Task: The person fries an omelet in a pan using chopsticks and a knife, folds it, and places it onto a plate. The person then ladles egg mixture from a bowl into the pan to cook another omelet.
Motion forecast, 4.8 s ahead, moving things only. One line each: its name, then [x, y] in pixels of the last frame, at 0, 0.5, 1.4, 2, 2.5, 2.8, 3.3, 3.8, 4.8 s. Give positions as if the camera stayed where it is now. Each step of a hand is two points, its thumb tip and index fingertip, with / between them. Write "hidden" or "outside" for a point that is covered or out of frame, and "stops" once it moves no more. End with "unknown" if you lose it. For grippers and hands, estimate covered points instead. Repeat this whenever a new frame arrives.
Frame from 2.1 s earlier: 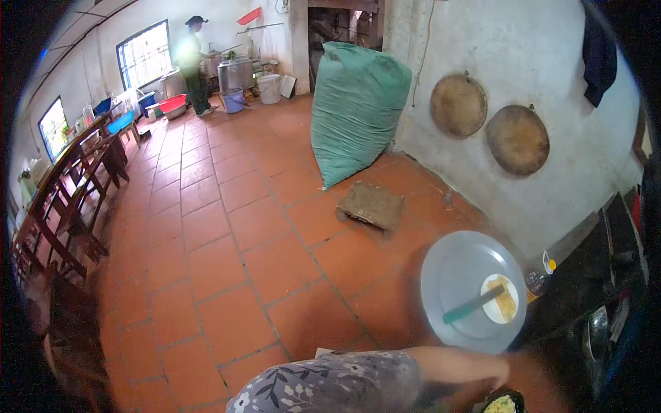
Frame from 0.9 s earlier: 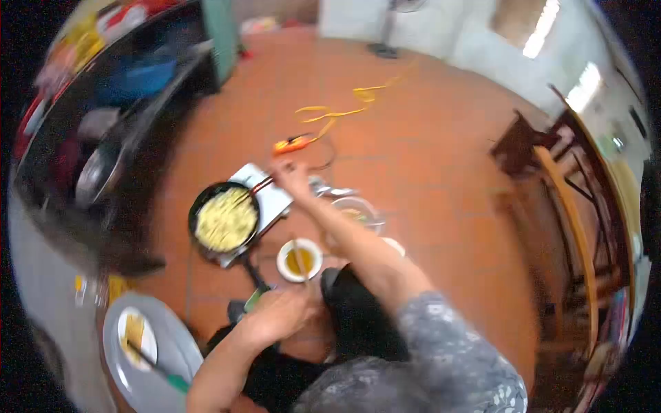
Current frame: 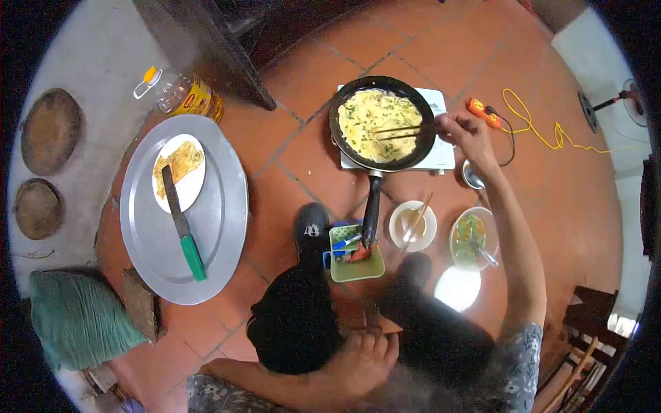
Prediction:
dark wooden chopsticks: [411, 131] [403, 134] [431, 108] [437, 119] [437, 130] [405, 133] [393, 129] [407, 104] [437, 114]
left hand: [384, 360]/[390, 337] [391, 335]/[400, 310] [389, 335]/[397, 307] [392, 336]/[398, 308] [394, 332]/[399, 303] [392, 334]/[397, 306] [388, 337]/[395, 310] [386, 336]/[394, 309] [392, 336]/[398, 306]
right hand: [446, 118]/[439, 120] [435, 129]/[428, 129] [450, 112]/[445, 110] [453, 119]/[450, 118] [451, 124]/[448, 128] [433, 125]/[426, 127] [414, 123]/[408, 124] [439, 105]/[431, 105] [473, 115]/[466, 115]

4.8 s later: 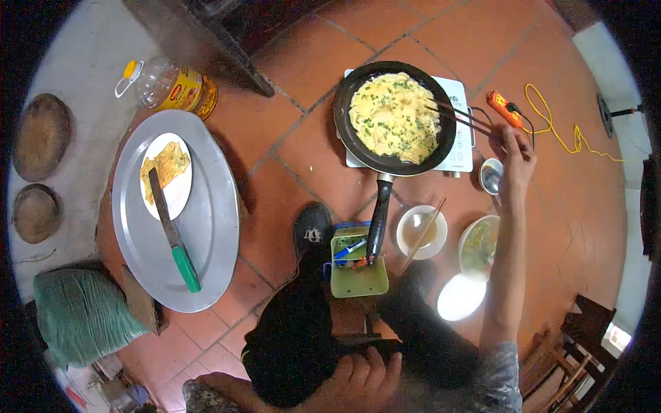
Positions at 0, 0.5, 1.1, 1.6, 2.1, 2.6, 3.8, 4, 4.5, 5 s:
dark wooden chopsticks: [467, 120] [469, 141] [465, 144] [474, 155] [470, 161] [476, 162] [449, 158] [445, 129] [442, 117] [462, 127]
right hand: [509, 129]/[500, 126] [502, 132]/[493, 134] [500, 134]/[492, 138] [510, 147]/[502, 150] [502, 153]/[498, 159] [509, 153]/[504, 156] [488, 142]/[477, 149] [487, 132]/[476, 132] [476, 124]/[467, 124] [506, 132]/[495, 130]

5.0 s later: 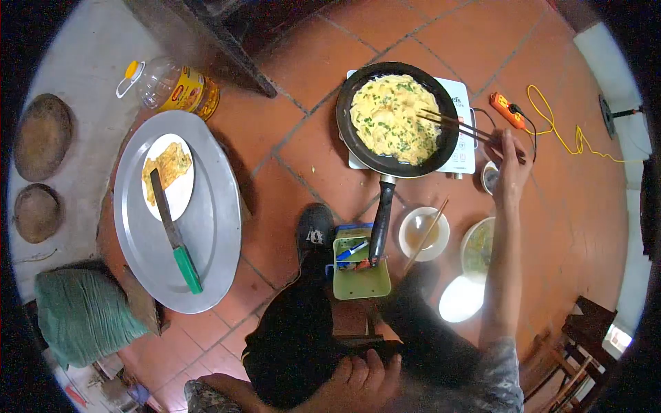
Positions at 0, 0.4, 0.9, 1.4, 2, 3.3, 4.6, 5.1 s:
dark wooden chopsticks: [465, 128] [474, 134] [473, 135] [474, 137] [475, 141] [466, 106] [465, 122] [467, 134]
right hand: [508, 133]/[497, 131] [516, 136]/[504, 137] [512, 137]/[501, 138] [512, 138]/[501, 139] [512, 139]/[501, 141] [501, 110]/[493, 111] [499, 129]/[490, 126] [491, 134]/[487, 137]

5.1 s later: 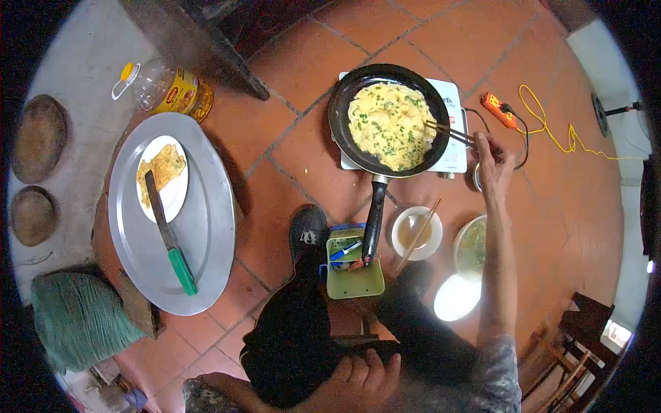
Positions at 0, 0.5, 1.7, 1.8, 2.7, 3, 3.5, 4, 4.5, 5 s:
dark wooden chopsticks: [458, 135] [440, 142] [434, 103] [434, 103] [445, 138] [420, 152] [409, 145] [439, 116] [447, 131] [465, 136]
left hand: [391, 385]/[398, 360] [387, 382]/[394, 358] [380, 380]/[391, 356] [381, 380]/[391, 354] [388, 382]/[396, 358] [388, 384]/[395, 359] [386, 382]/[396, 359] [382, 382]/[392, 357] [380, 381]/[391, 356] [377, 388]/[387, 372]
right hand: [481, 135]/[477, 138] [483, 134]/[473, 137] [465, 107]/[457, 107] [462, 108]/[454, 108] [482, 136]/[475, 139] [452, 145]/[445, 147] [438, 140]/[430, 141] [477, 126]/[466, 125] [473, 136]/[468, 136] [496, 143]/[489, 143]

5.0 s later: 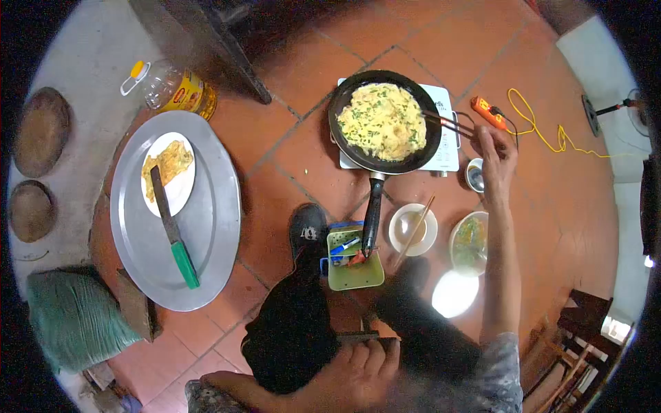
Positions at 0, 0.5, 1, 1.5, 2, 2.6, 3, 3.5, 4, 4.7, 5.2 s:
dark wooden chopsticks: [454, 126] [459, 127] [470, 166] [457, 158] [452, 160] [460, 173] [459, 170] [459, 172] [458, 168] [459, 172] [460, 173]
left hand: [386, 368]/[396, 348] [379, 366]/[381, 349] [380, 238]/[370, 209] [369, 205]/[362, 196] [344, 224]/[329, 220] [342, 214]/[336, 210] stops
right hand: [483, 130]/[477, 131] [488, 105]/[481, 112] [511, 148]/[496, 154] [483, 144]/[479, 152] [480, 137]/[476, 144] [496, 153]/[487, 157] [495, 148]/[483, 152] [496, 151]/[487, 154] [494, 145]/[488, 151] [497, 149]/[486, 154] [498, 149]/[488, 153]

